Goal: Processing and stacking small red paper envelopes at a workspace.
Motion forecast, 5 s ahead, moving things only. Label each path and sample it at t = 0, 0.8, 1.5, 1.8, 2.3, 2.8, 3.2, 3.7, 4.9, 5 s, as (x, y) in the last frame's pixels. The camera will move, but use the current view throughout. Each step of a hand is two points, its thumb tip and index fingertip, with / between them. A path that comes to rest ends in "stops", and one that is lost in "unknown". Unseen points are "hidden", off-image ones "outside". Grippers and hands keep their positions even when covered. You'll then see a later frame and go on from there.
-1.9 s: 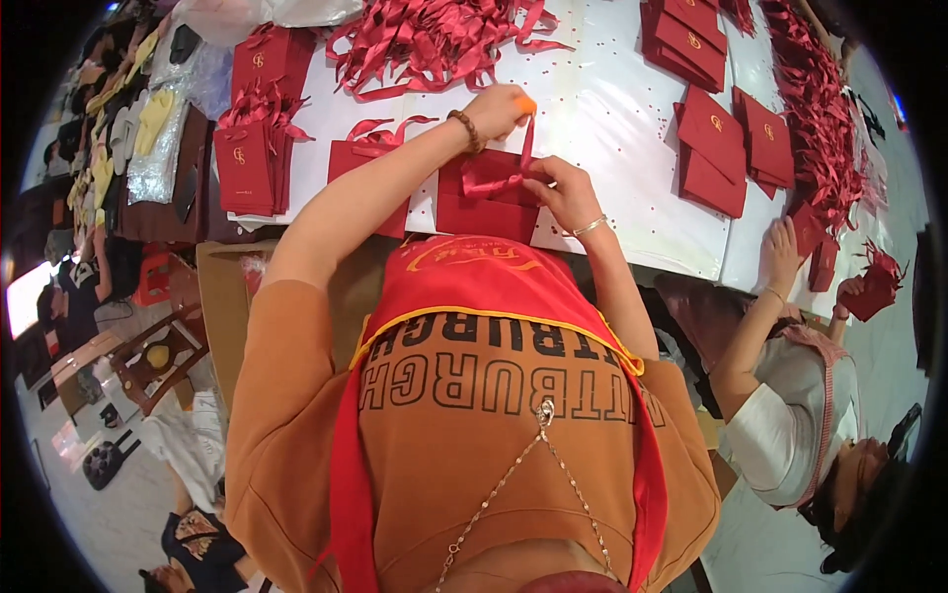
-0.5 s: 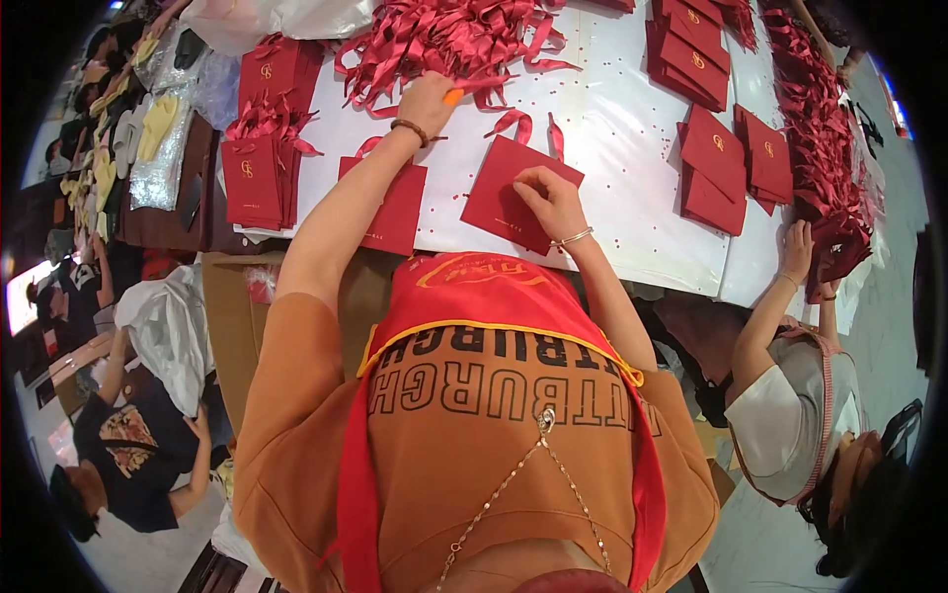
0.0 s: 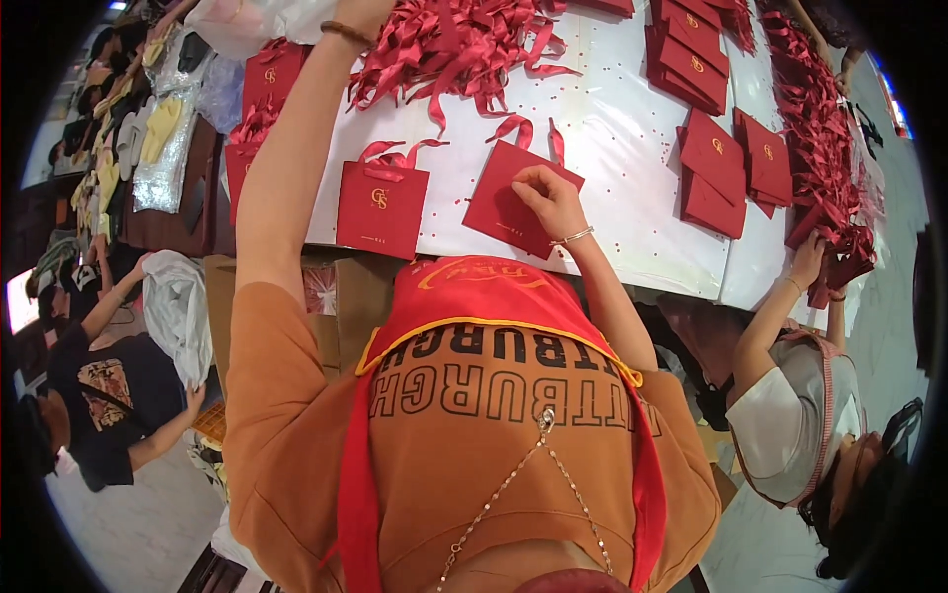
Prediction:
red paper gift bag with gold logo: (512, 199) (528, 202) (528, 202) (528, 202) (509, 211) (507, 218) stops
red satin ribbon: hidden (467, 146) (470, 181) (464, 167) (456, 205) (459, 154) stops
left hand: outside (492, 166)/(497, 160) (480, 175)/(495, 191) (503, 200)/(508, 200) (487, 163)/(487, 158) (487, 175)/(484, 172) (487, 175)/(484, 171) (486, 172)/(481, 169) (489, 186)/(483, 183) (489, 185)/(483, 182)
right hand: (518, 187)/(518, 180) (485, 211)/(484, 191) (514, 193)/(509, 190) (514, 189)/(521, 186) (517, 172)/(526, 158) (502, 182)/(510, 170) stops

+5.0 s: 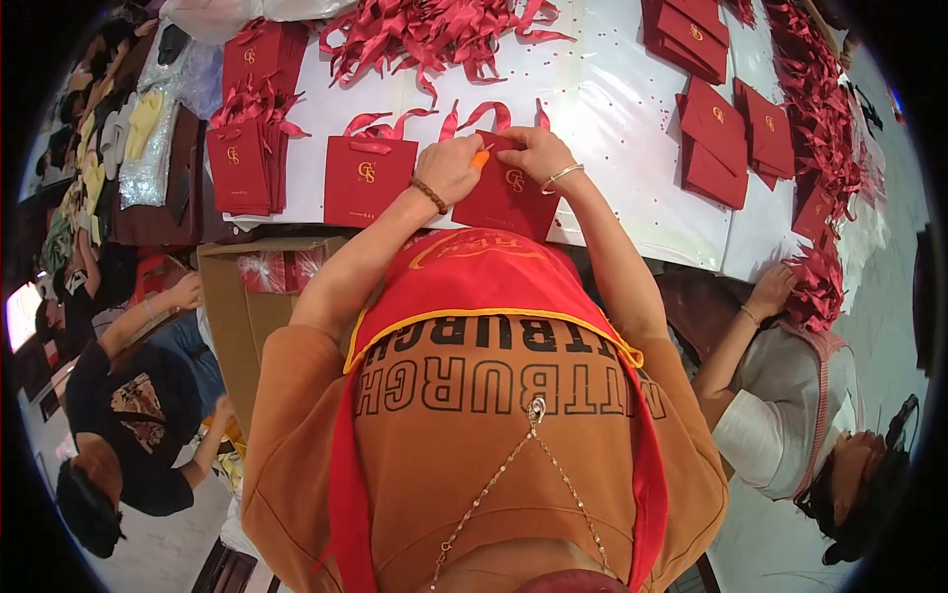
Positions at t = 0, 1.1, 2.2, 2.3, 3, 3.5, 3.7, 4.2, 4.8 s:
red satin ribbon: (450, 123) (475, 163) (444, 172) (444, 172) (448, 142) (461, 140) (457, 136) (457, 130) (479, 156)
left hand: (484, 154)/(478, 151) (493, 144)/(483, 141) (483, 146)/(475, 150) (484, 146)/(475, 150) (457, 83)/(437, 79) (460, 97)/(447, 95) (459, 98)/(450, 97) (484, 78)/(493, 77) (500, 126)/(504, 124)
right hand: (501, 156)/(500, 138) (502, 157)/(507, 137) (493, 166)/(502, 150) (493, 166)/(502, 150) (503, 158)/(513, 142) (519, 156)/(530, 142) (518, 156)/(531, 142) (509, 155)/(519, 140) (540, 168)/(546, 154)

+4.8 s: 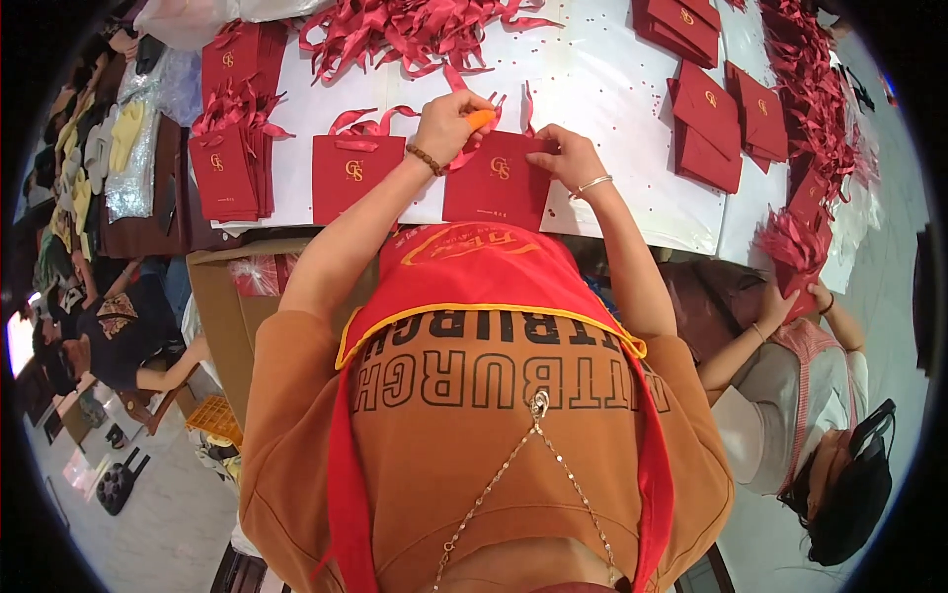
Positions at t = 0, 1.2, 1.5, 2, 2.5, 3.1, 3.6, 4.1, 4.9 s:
red paper gift bag with gold logo: (496, 181) (501, 183) (497, 185) (496, 187) (496, 190) (498, 192) (495, 191) (500, 191) (477, 188)
red satin ribbon: (468, 148) (435, 151) (427, 151) (429, 151) (428, 155) (434, 155) (431, 160) (435, 155) (453, 170)
left hand: (488, 117)/(492, 115) (505, 151)/(510, 134) (504, 144)/(499, 139) (510, 147)/(504, 141) (502, 144)/(502, 140) (505, 147)/(504, 141) (503, 149)/(502, 145) (510, 148)/(511, 133) (506, 137)/(494, 143)
right hand: (531, 159)/(536, 143) (519, 152)/(527, 138) (516, 153)/(523, 139) (514, 139)/(517, 137) (518, 138)/(520, 136) (519, 149)/(517, 136) (517, 153)/(516, 137) (518, 157)/(518, 140) (509, 159)/(515, 146)

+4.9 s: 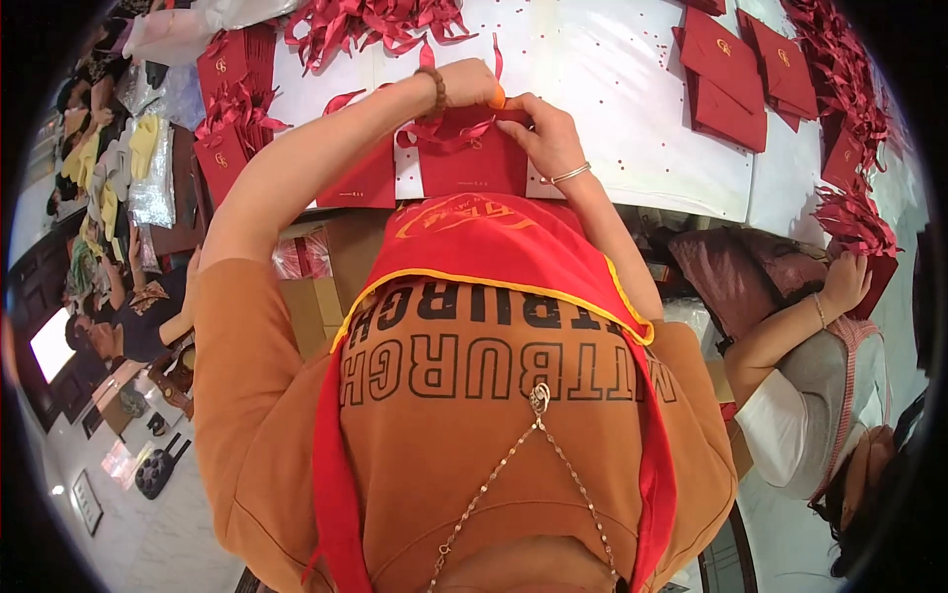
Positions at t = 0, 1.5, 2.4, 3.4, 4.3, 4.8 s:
red paper gift bag with gold logo: (474, 157) (466, 141) (363, 149) (323, 189) (252, 162) (268, 174)
red satin ribbon: (449, 141) (462, 45) (349, 106) (337, 160) hidden hidden
stack of red gift bags with ribbons: (227, 157) (227, 157) (227, 157) (227, 157) (255, 161) (268, 171)
left hand: (500, 102)/(490, 109) (460, 1)/(462, 16) (345, 152)/(335, 129) (303, 191)/(287, 150) (239, 171)/(244, 158) (249, 186)/(241, 162)
right hand: (502, 124)/(508, 109) (489, 136)/(496, 96) (434, 92)/(454, 73) (345, 89)/(339, 100) (252, 155)/(276, 136) (295, 168)/(303, 145)

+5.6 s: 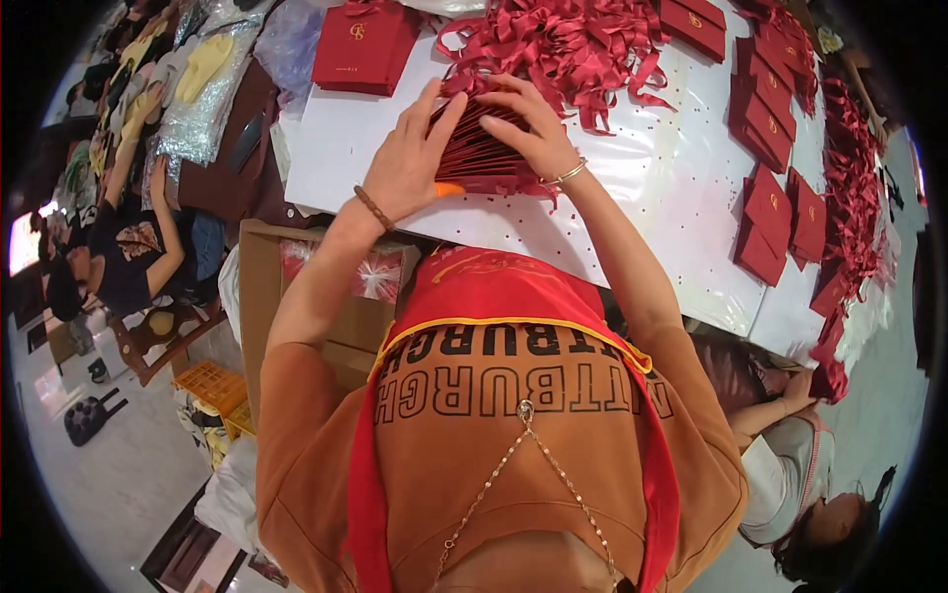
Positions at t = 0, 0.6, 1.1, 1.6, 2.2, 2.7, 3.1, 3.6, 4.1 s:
stack of red gift bags with ribbons: (477, 144) (446, 145) (467, 155) (456, 167) (458, 177) (459, 167) (458, 156) (462, 160) (456, 155)
left hand: (455, 181)/(458, 95) (422, 197)/(350, 125) (444, 190)/(419, 122) (441, 206)/(406, 116) (444, 192)/(427, 151) (446, 178)/(423, 146) (441, 161)/(417, 131) (446, 177)/(423, 137) (422, 201)/(420, 119)
right hand: (487, 127)/(486, 95) (489, 112)/(492, 73) (507, 85)/(517, 53) (503, 99)/(510, 68) (509, 104)/(522, 84) (503, 93)/(501, 79) (479, 134)/(481, 77) (499, 188)/(519, 118) (507, 163)/(518, 139)

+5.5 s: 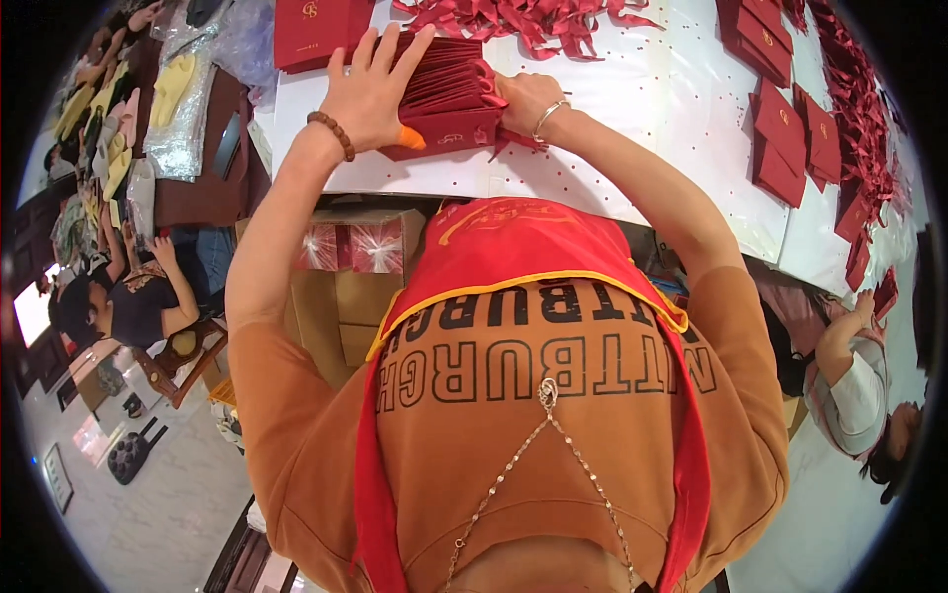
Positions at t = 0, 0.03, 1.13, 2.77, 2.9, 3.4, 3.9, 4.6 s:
left hand: (418, 123)/(433, 32) (418, 121)/(433, 32) (426, 122)/(431, 61) (322, 102)/(362, 59) (326, 105)/(383, 61) (339, 114)/(381, 68) (375, 112)/(362, 83) (378, 116)/(365, 84)
right hand: (500, 106)/(500, 87) (501, 107)/(501, 88) (500, 110)/(502, 97) (465, 133)/(487, 18) (469, 128)/(493, 15) (485, 120)/(478, 40) stops

